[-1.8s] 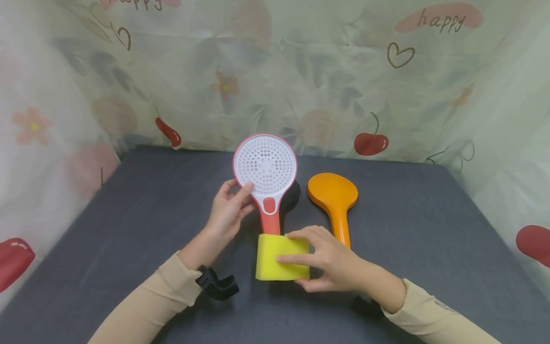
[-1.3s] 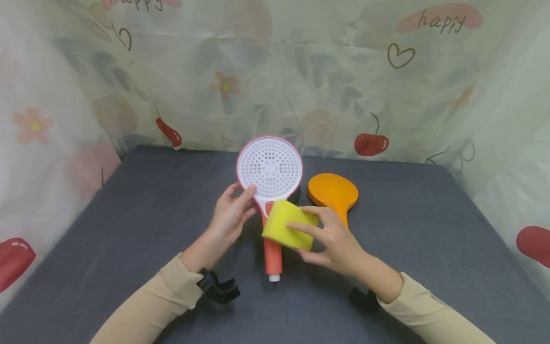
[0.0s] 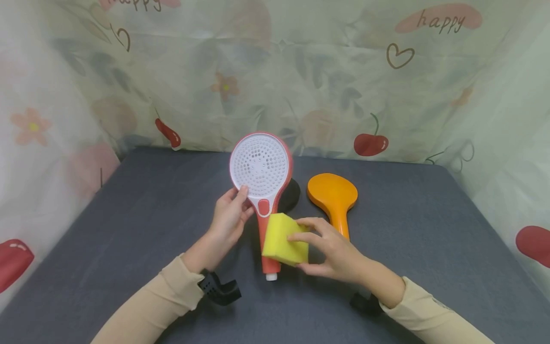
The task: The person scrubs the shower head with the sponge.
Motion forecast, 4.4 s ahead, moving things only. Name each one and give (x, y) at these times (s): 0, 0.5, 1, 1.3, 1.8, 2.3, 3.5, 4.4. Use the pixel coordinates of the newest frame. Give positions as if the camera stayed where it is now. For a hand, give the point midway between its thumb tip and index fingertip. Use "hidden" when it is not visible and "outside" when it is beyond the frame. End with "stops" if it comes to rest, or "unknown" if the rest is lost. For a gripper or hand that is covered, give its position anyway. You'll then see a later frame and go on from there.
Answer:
red shower head: (263, 186) (268, 188) (272, 190) (272, 190) (271, 190) (276, 188) (266, 189) (262, 183)
yellow sponge: (285, 240) (291, 221) (289, 227) (289, 225) (288, 226) (289, 223) (284, 243) (290, 217)
left hand: (250, 183) (255, 186) (262, 187) (267, 187) (277, 196) (280, 197) (275, 198) (270, 196)
right hand: (294, 249) (298, 230) (297, 234) (296, 234) (297, 236) (298, 234) (289, 253) (294, 227)

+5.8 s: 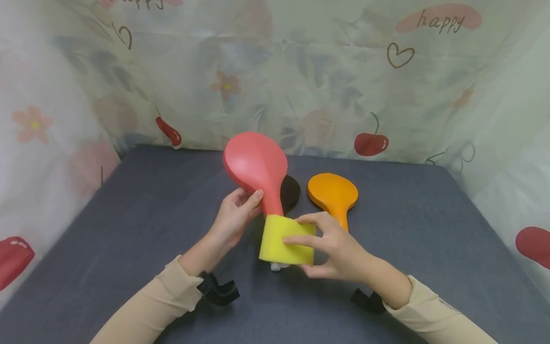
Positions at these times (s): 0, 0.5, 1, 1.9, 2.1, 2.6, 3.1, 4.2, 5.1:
red shower head: (264, 181) (268, 180) (269, 179) (269, 177) (266, 174) (267, 171) (264, 169) (246, 157) (246, 157)
yellow sponge: (287, 240) (289, 229) (292, 220) (293, 215) (292, 228) (294, 213) (293, 215) (296, 224) (296, 224)
left hand: (264, 189) (265, 189) (265, 187) (263, 185) (259, 180) (261, 178) (258, 174) (244, 166) (243, 165)
right hand: (292, 251) (295, 239) (299, 228) (300, 221) (298, 232) (299, 216) stops

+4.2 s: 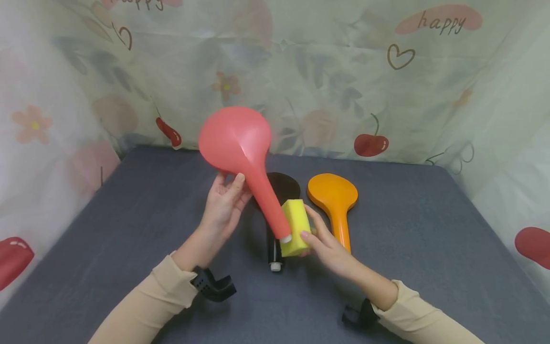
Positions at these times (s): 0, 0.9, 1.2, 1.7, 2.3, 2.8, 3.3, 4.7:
red shower head: (246, 160) (245, 160) (241, 161) (239, 163) (237, 165) (238, 163) (237, 157) (230, 168)
yellow sponge: (296, 227) (295, 227) (299, 221) (285, 231) (285, 232) (298, 218) (293, 231) (318, 200)
left hand: (243, 169) (242, 168) (239, 167) (236, 168) (235, 168) (235, 168) (235, 163) (228, 172)
right hand: (300, 216) (299, 216) (302, 214) (284, 244) (285, 242) (303, 214) (295, 219) (323, 196)

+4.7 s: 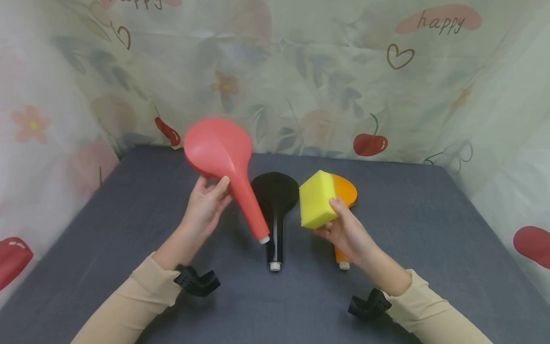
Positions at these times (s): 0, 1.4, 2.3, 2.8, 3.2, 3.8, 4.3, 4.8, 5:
red shower head: (229, 168) (220, 200) (215, 201) stops
yellow sponge: (318, 200) (340, 189) (343, 189) (344, 188) (343, 188) (341, 190) (339, 189) (330, 185) (321, 188)
black shower head: (275, 205) (275, 205) (275, 205) (275, 205) (275, 205) (276, 206) (280, 209) (288, 199) (288, 199)
left hand: (227, 172) (219, 198) (208, 200) (209, 187) (256, 209) (273, 222) (277, 226) (281, 229) (283, 231)
right hand: (323, 196) (343, 186) (346, 185) (348, 184) (346, 183) (344, 186) (342, 185) (332, 184) (322, 190)

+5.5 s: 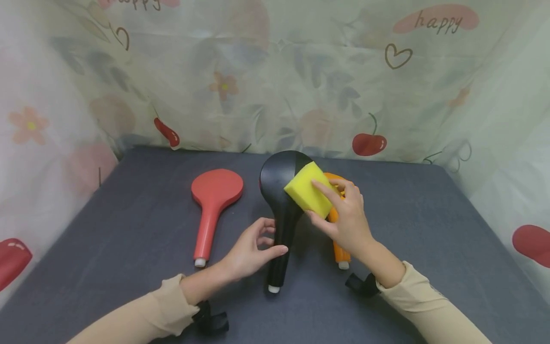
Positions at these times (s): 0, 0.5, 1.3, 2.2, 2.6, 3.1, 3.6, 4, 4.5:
yellow sponge: (311, 190) (307, 197) (327, 178) (327, 171) (335, 164) (333, 161) (322, 166) (314, 172) (304, 187)
black shower head: (284, 203) (284, 205) (289, 205) (293, 206) (299, 209) (302, 212) (302, 214) (301, 215) (297, 220)
left hand: (284, 235) (283, 236) (283, 238) (284, 241) (287, 244) stops
right hand: (310, 198) (307, 204) (325, 183) (326, 175) (333, 168) (330, 167) (317, 176) (310, 182) (302, 195)

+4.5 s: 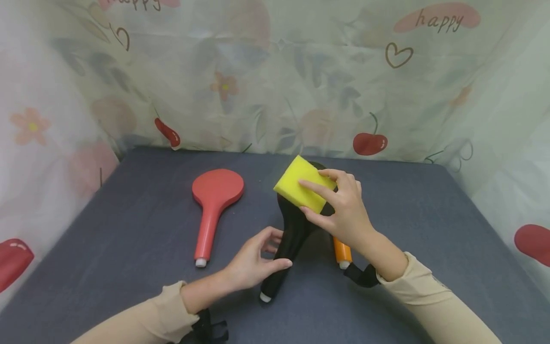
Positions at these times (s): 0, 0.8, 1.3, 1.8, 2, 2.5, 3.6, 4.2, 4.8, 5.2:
yellow sponge: (304, 186) (299, 198) (297, 206) (325, 186) (330, 182) (309, 196) (333, 174) (331, 172) (335, 175) (342, 165)
black shower head: (297, 220) (293, 224) (289, 230) (288, 208) (288, 206) (282, 207) (289, 202) (288, 201) (289, 197) (295, 201)
left hand: (290, 247) (287, 245) (286, 242) (283, 237) (282, 234) stops
right hand: (303, 195) (296, 207) (295, 215) (323, 194) (329, 189) (309, 206) (335, 178) (334, 174) (339, 174) (347, 163)

